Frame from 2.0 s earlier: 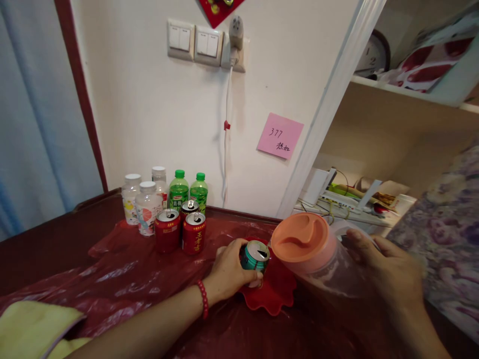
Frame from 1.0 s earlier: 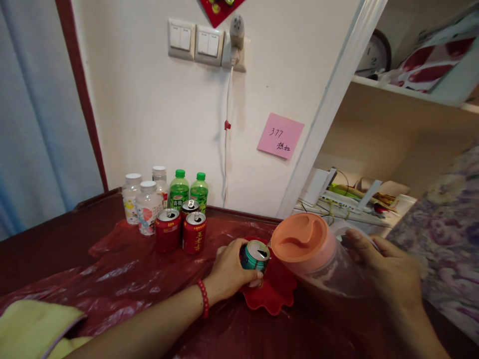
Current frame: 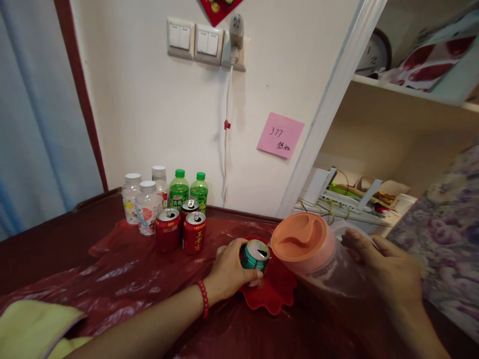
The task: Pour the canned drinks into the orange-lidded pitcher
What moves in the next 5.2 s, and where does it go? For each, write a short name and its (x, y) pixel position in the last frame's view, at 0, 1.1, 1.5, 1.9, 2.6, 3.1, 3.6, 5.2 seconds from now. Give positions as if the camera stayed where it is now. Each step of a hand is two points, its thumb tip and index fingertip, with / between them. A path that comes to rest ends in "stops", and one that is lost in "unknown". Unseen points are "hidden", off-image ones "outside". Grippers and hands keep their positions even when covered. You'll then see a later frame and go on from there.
right hand: (345, 229)/(347, 244) (344, 229)/(347, 245) (343, 229)/(352, 249) (342, 229)/(350, 250) (342, 229)/(349, 249) (341, 230)/(350, 250) (341, 230)/(352, 253) (337, 230)/(349, 255)

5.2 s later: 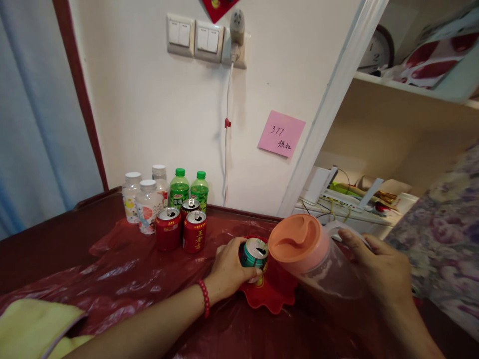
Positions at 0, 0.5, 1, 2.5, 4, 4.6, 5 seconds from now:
clear pitcher with orange lid: (318, 266) (317, 266) (317, 266) (316, 267) (316, 263) (327, 254) (322, 250)

